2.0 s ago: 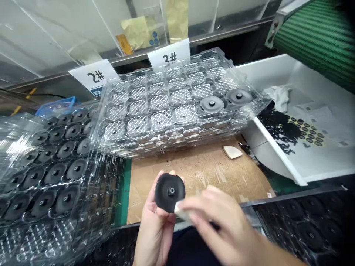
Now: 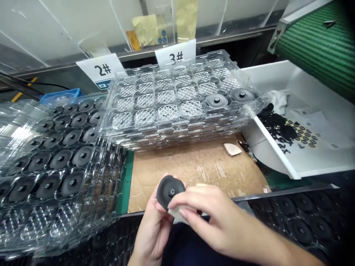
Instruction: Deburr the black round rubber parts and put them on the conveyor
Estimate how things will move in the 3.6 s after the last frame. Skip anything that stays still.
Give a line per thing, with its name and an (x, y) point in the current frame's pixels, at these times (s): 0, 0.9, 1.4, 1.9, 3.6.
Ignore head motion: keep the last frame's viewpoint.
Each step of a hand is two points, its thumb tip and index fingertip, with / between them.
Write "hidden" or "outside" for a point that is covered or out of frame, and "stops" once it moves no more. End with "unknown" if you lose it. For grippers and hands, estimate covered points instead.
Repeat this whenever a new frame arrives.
black round rubber part: (170, 193) (161, 205) (165, 195) (169, 187) (168, 196)
white wedge sponge: (177, 214) (176, 199) (175, 192) (149, 207) (200, 171)
left hand: (166, 193)/(168, 173) (158, 214)/(163, 184) unknown
right hand: (177, 203)/(163, 202) (188, 185)/(183, 185) (172, 191)/(159, 198) (163, 202)/(149, 209) (186, 196)/(178, 179)

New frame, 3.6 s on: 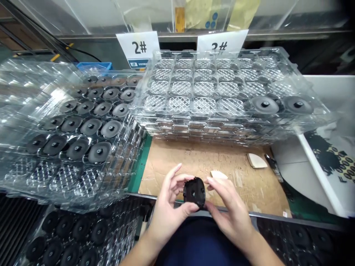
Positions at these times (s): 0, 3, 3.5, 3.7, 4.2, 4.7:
black round rubber part: hidden hidden hidden hidden outside (184, 166)

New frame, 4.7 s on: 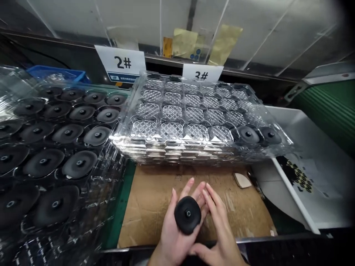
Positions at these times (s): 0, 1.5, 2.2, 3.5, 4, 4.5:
black round rubber part: (187, 215) (189, 214) (187, 210) (188, 211) (194, 224) (195, 225)
left hand: (178, 190)/(193, 179) (173, 217)/(176, 199) (173, 208)/(178, 194) (176, 212)/(178, 193) (185, 235)/(177, 194) (183, 236)/(179, 196)
right hand: (190, 246)/(205, 193) (205, 221)/(201, 208) (204, 217)/(200, 208) stops

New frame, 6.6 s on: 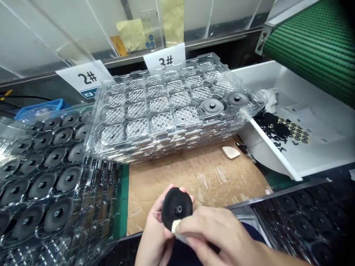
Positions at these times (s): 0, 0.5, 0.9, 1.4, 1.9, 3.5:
white wedge sponge: (179, 229) (192, 194) (168, 242) (196, 184) (192, 187) (196, 190)
black round rubber part: (177, 210) (177, 211) (177, 211) (177, 212) (174, 199) (176, 197)
right hand: (182, 220)/(169, 218) (208, 215)/(190, 212) (185, 237)/(173, 243) (200, 186)/(193, 177) (192, 189)/(187, 183) (200, 205)/(186, 200)

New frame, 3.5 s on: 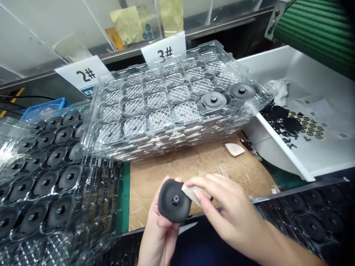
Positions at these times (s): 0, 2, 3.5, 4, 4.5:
white wedge sponge: (195, 194) (190, 244) (198, 195) (187, 209) (148, 227)
black round rubber part: (174, 201) (172, 211) (172, 222) hidden hidden
left hand: (165, 213)/(166, 183) (160, 229)/(166, 189) (148, 237)/(170, 194) unknown
right hand: (199, 212)/(184, 205) (198, 224)/(184, 221) (202, 189)/(194, 185) (192, 219)/(174, 226) (176, 228)/(162, 226)

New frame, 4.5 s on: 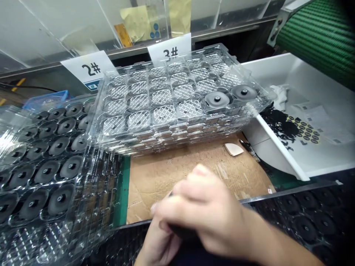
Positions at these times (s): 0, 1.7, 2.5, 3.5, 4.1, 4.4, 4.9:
white wedge sponge: (155, 209) hidden outside hidden (194, 178) (152, 214) (190, 178)
black round rubber part: hidden hidden (173, 230) hidden (169, 206) (153, 192) (149, 193)
right hand: (181, 212)/(167, 210) (186, 208)/(169, 211) outside unknown

